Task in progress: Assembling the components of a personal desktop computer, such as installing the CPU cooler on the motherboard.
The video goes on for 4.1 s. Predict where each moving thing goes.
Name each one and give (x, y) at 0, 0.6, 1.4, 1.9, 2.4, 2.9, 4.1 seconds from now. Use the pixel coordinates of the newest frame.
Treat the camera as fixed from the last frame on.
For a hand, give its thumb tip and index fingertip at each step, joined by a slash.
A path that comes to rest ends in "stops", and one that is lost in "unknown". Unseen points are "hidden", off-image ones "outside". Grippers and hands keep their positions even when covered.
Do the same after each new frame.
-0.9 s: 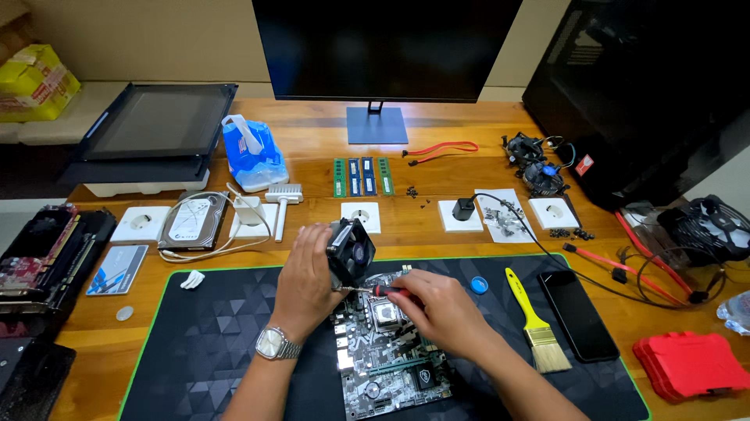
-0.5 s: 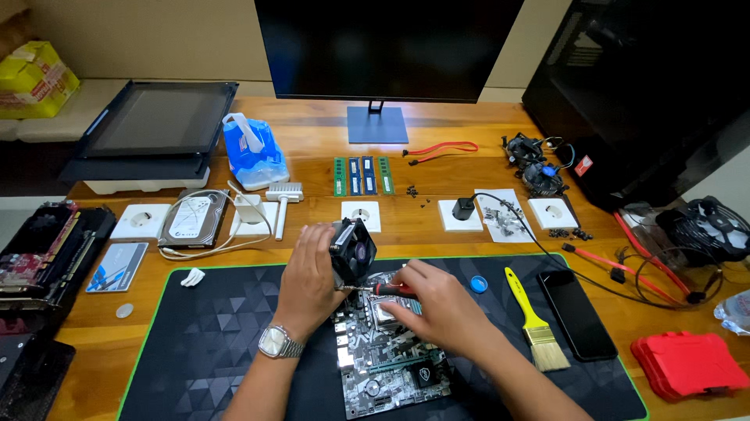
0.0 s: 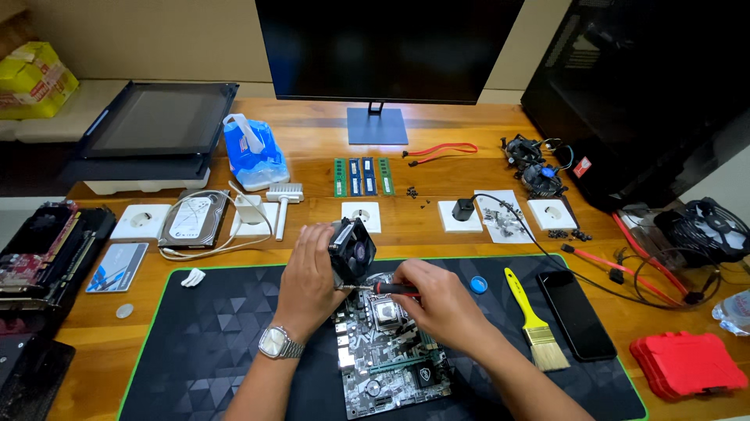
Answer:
red and black screwdriver: (387, 289) (388, 286) (390, 291) (389, 291) (389, 290) (390, 290) (388, 261)
right hand: (394, 298)/(399, 291) (392, 295)/(403, 289) (384, 293)/(403, 299) (390, 294)/(396, 297) (391, 291)/(395, 298) (392, 294)/(393, 293) (389, 267)/(382, 256)

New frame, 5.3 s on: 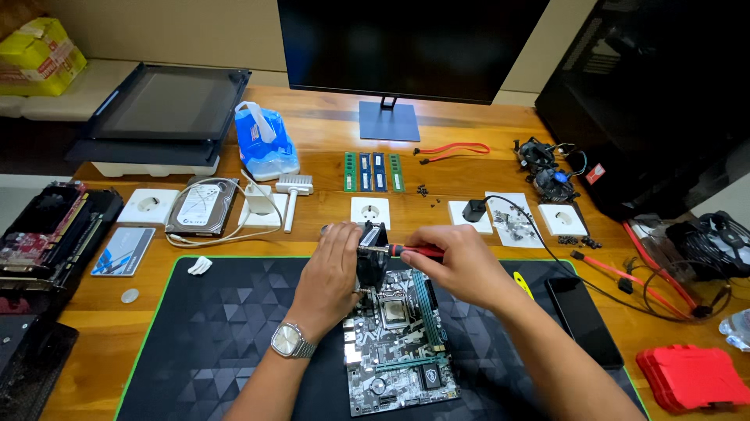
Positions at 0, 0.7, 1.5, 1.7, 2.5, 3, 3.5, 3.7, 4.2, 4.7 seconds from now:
red and black screwdriver: (402, 250) (401, 250) (401, 250) (401, 251) (399, 249) (401, 249) (399, 249) (399, 248) (398, 249) (422, 227)
left hand: (352, 287)/(362, 229) (354, 287)/(362, 230) (354, 288)/(362, 231) (353, 288)/(360, 229) (354, 285)/(355, 227) (354, 285)/(357, 229) (350, 284)/(357, 227) (353, 285)/(357, 227) (354, 283)/(359, 227) (375, 269)/(340, 218)
right hand: (408, 255)/(405, 256) (405, 250)/(407, 256) (409, 257)/(407, 250) (400, 258)/(407, 254) (408, 260)/(407, 251) (404, 255)/(405, 252) (401, 249)/(406, 255) (403, 258)/(403, 249) (403, 259)/(403, 250) (390, 264)/(410, 225)

